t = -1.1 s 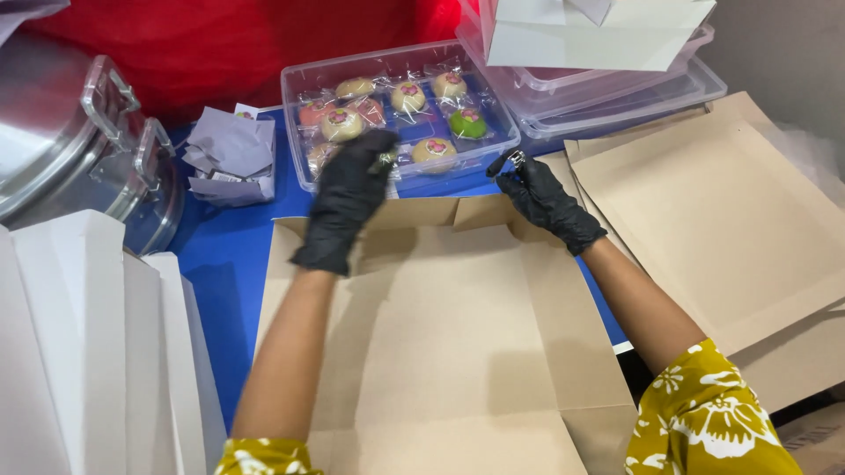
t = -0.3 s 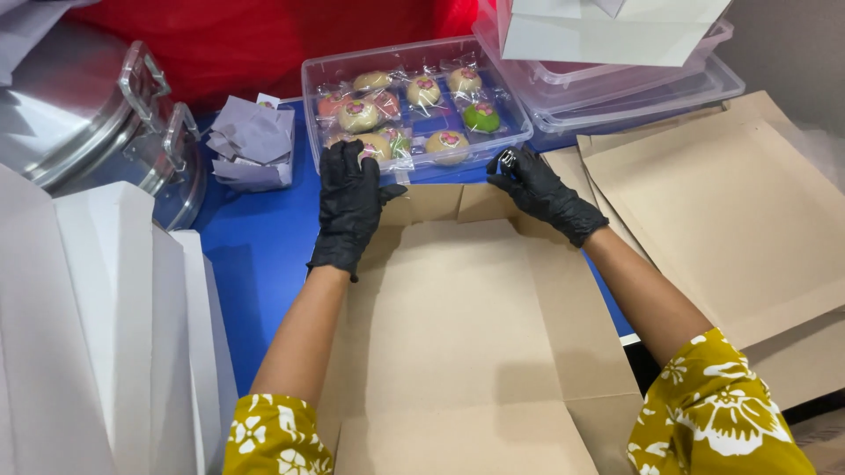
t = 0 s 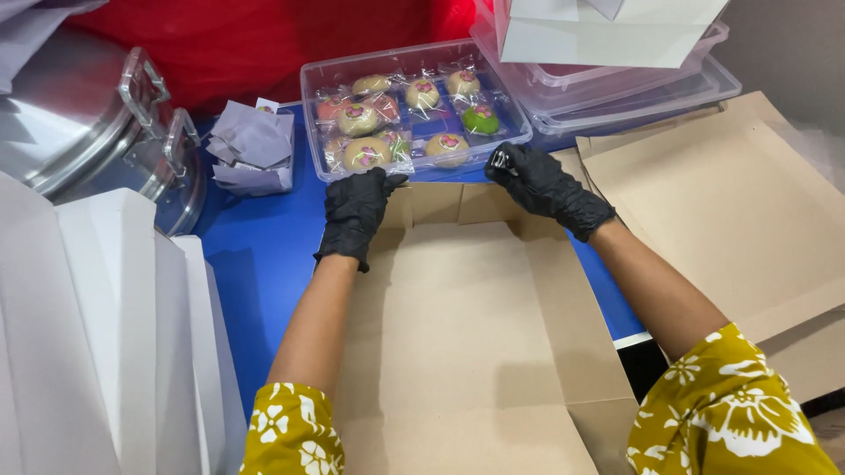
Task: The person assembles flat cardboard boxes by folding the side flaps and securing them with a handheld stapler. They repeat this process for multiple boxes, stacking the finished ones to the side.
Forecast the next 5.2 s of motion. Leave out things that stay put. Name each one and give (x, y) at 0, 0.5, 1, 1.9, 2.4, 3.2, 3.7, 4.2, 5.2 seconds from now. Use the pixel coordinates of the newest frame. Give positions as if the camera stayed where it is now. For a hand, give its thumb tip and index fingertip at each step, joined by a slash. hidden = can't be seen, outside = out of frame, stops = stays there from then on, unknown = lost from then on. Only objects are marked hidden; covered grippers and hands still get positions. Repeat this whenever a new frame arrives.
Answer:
small handheld stapler: (502, 162) (396, 182) (388, 251) (396, 193) (393, 194) (417, 157) (415, 156) (415, 155) (384, 169)
left hand: (392, 181)/(384, 190) (390, 190)/(383, 190) (361, 194)/(365, 195) (364, 202)/(366, 202) (371, 202)/(373, 193) (370, 200)/(363, 182) (370, 202)/(372, 188) stops
right hand: (490, 173)/(495, 165) (390, 196)/(396, 176) (404, 261)/(396, 240) (400, 200)/(398, 183) (398, 193)/(396, 177) (387, 181)/(412, 171) (388, 170)/(416, 172) (402, 157)/(402, 157) (367, 192)/(380, 186)

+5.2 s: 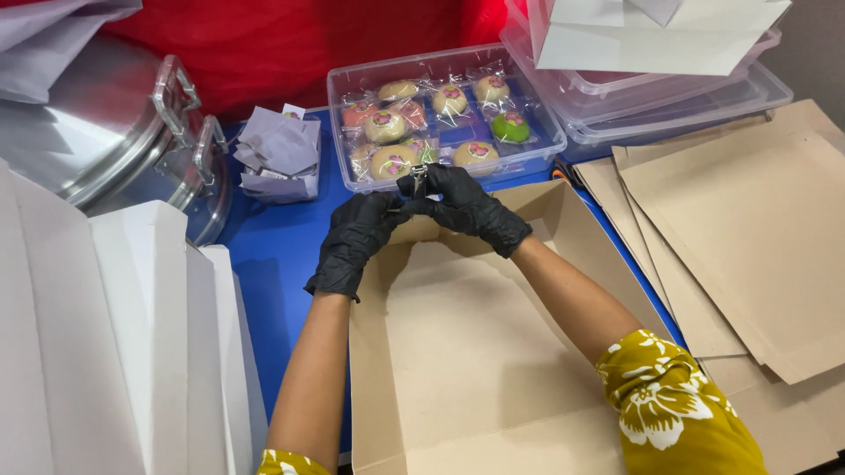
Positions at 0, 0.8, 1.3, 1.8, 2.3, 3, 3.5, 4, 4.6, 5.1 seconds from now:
brown cardboard box: (491, 332) (503, 342) (501, 344) (500, 344) (502, 345) (503, 345) (498, 343) (502, 342) (498, 341) (503, 347)
small handheld stapler: (420, 182) (434, 181) (426, 190) (424, 191) (425, 192) (424, 193) (426, 193) (429, 191) (429, 189) (474, 124)
left hand: (404, 216)/(404, 204) (410, 218)/(409, 206) (410, 221)/(414, 202) (400, 230)/(403, 205) (409, 240)/(406, 211) (437, 227)/(421, 206) (428, 228)/(418, 202) (422, 225)/(419, 210) (417, 221)/(410, 205) (422, 221)/(426, 209)
right hand: (403, 206)/(416, 200) (411, 208)/(421, 195) (409, 215)/(420, 205) (403, 218)/(419, 211) (397, 219)/(415, 212) (409, 212)/(423, 205) (406, 216)/(414, 201) (412, 212)/(419, 198) (408, 210)/(419, 197) (446, 146)/(448, 125)

